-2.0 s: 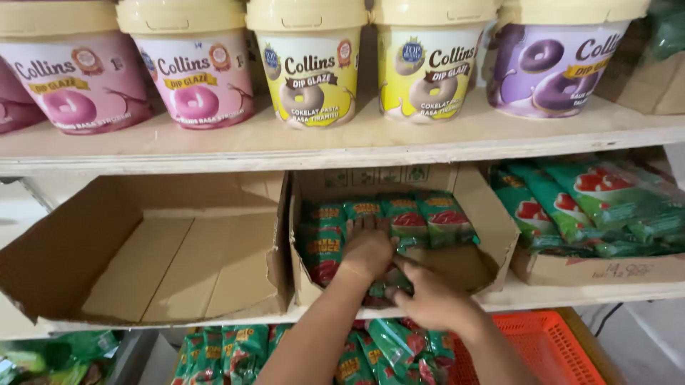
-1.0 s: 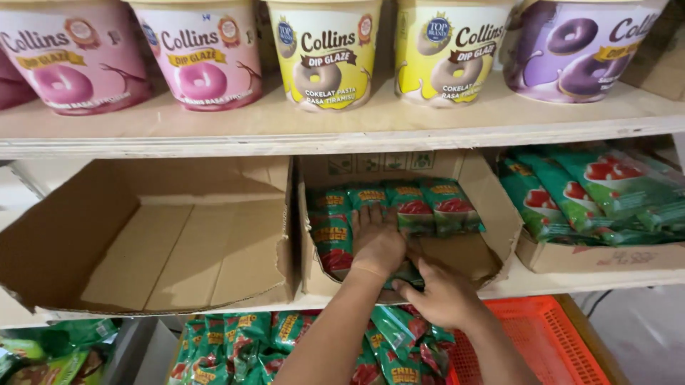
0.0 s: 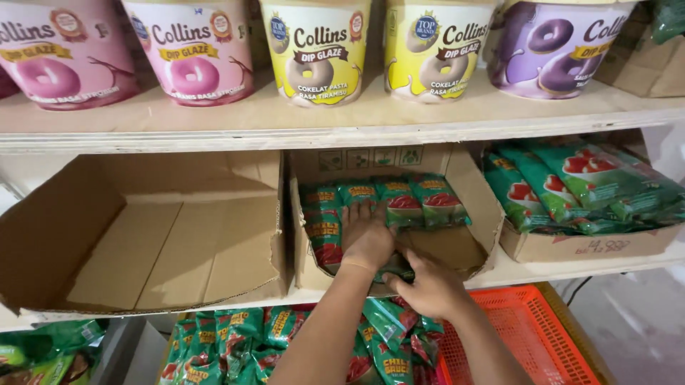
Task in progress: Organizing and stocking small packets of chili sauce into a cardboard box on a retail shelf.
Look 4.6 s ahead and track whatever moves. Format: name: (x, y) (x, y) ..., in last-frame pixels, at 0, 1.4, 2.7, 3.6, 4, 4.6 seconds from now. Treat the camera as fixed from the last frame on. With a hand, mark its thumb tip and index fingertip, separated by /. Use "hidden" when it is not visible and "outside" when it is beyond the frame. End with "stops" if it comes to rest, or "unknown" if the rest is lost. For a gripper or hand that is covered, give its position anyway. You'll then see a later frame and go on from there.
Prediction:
green chili sauce packet: (377, 252) (385, 241) stops
green chili sauce packet: (394, 366) hidden outside outside (471, 381) outside
left hand: (395, 227)/(381, 201) (424, 381)/(427, 365) (416, 384)/(418, 384) outside outside/(467, 375) (453, 375)/(444, 371)
right hand: (387, 279)/(401, 247) (402, 376)/(411, 338) outside (457, 377)/(443, 383) (476, 347)/(435, 353) (443, 378)/(435, 360)

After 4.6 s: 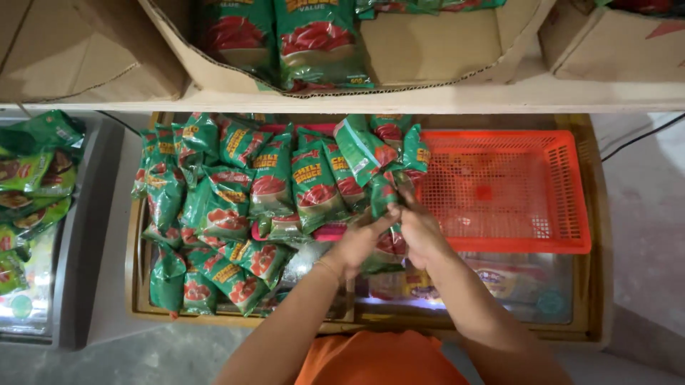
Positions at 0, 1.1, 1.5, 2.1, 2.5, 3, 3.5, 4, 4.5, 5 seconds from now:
green chili sauce packet: (386, 219) (398, 207) (412, 106) outside outside outside (388, 37) stops
green chili sauce packet marked 8: (344, 174) (344, 174) hidden hidden hidden hidden hidden (359, 174) (381, 207) (385, 210)
left hand: (393, 207)/(394, 199) (400, 221)/(403, 194) (419, 118)/(422, 74) outside outside outside (421, 156)/(430, 137) (354, 202)/(355, 199) (374, 185)/(382, 195) (373, 181)/(369, 176)
right hand: (392, 205)/(392, 186) (455, 138)/(401, 145) (470, 119)/(427, 111) (405, 61)/(429, 18) (397, 70)/(407, 51) (412, 85)/(417, 65) (378, 189)/(388, 163) (387, 205)/(390, 207) (397, 205)/(404, 213) (389, 194)/(385, 190)

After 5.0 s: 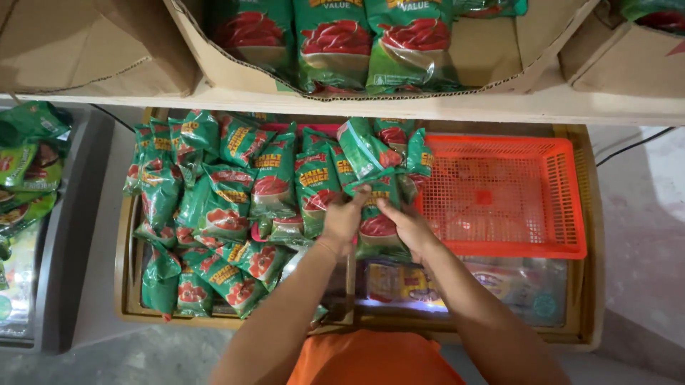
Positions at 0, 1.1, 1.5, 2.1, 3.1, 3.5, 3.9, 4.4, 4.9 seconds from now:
green chili sauce packet marked 8: (378, 217) (359, 212) (353, 196) (348, 198) (347, 212) stops
left hand: (366, 188)/(361, 182) (336, 175)/(346, 178) (328, 170)/(352, 176) (333, 179)/(349, 180) (325, 174)/(350, 186) (324, 174)/(349, 186) (323, 175)/(346, 187) (325, 176)/(345, 188) (322, 178)/(339, 188)
right hand: (383, 201)/(377, 196) (370, 225)/(360, 222) (365, 209)/(368, 206) (357, 208)/(355, 207) (359, 204)/(356, 214) (357, 205)/(354, 213) (357, 219)/(356, 215) (350, 188)/(364, 194) (347, 207)/(366, 190)

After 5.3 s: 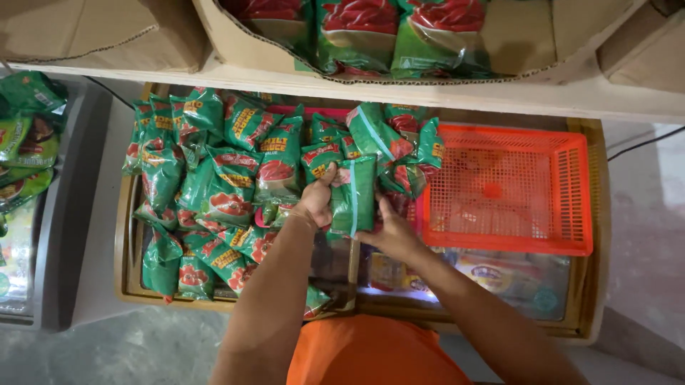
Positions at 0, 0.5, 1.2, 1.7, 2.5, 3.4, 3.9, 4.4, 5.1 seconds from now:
green chili sauce packet marked 8: (353, 197) (364, 204) (402, 199) (471, 53) outside outside outside stops
green chili sauce packet with blue back seam: (378, 132) (378, 132) (378, 132) (378, 132) (378, 132) (404, 153) (359, 113) (366, 132) (349, 175)
left hand: (332, 163)/(349, 175) (345, 168)/(363, 177) (386, 163)/(379, 165) outside outside outside (514, 82)/(557, 47) (347, 132)/(351, 131) (323, 139)/(353, 146)
right hand: (352, 237)/(374, 187) (373, 197)/(375, 174) (423, 166)/(381, 159) (504, 142)/(466, 110) (544, 47)/(537, 74) (405, 141)/(415, 147) (381, 149)/(391, 135) (378, 141)/(388, 144) (358, 176)/(377, 149)

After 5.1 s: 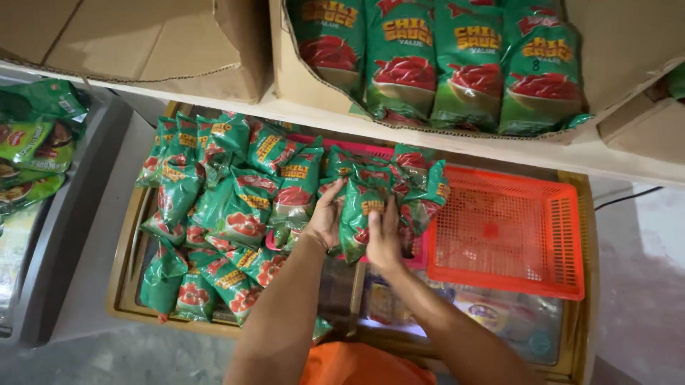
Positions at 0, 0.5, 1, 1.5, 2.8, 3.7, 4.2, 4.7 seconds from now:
green chili sauce packet with blue back seam: (362, 217) (361, 223) (356, 229) (359, 222) (391, 212) (405, 215) (377, 214) (374, 218)
left hand: (339, 180)/(365, 189) (342, 179)/(367, 191) (349, 195)/(358, 201) (345, 193)/(352, 201) (437, 235)/(424, 196) (392, 258)/(372, 184) (374, 201)/(383, 208) (366, 195)/(379, 201)
right hand: (370, 219)/(388, 195) (371, 228)/(368, 226) (364, 241)/(380, 218) (343, 224)/(353, 190) (432, 204)/(397, 182) (431, 189)/(389, 184) (400, 188)/(378, 187) (390, 215)/(380, 187)

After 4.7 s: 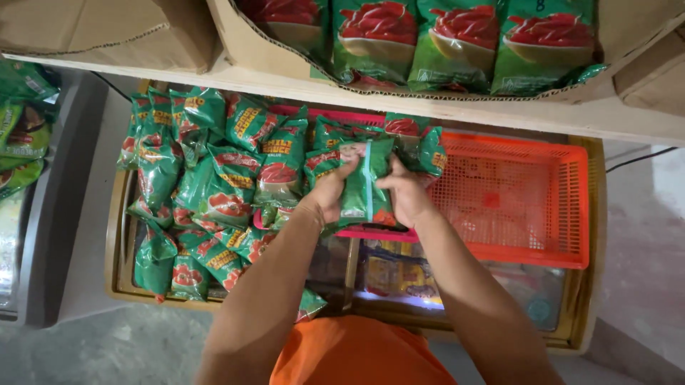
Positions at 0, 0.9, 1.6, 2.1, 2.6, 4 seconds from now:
green chili sauce packet with blue back seam: (367, 183) (359, 189) (362, 189) (357, 185) (366, 186) (495, 26)
left hand: (357, 158)/(372, 164) (342, 158)/(364, 167) (340, 160)/(362, 170) (339, 157)/(363, 171) (367, 158)/(383, 165) outside
right hand: (383, 179)/(372, 148) (367, 168)/(400, 138) (363, 170)/(404, 140) (364, 222)/(400, 166) (373, 194)/(383, 171) (534, 58)/(498, 3)

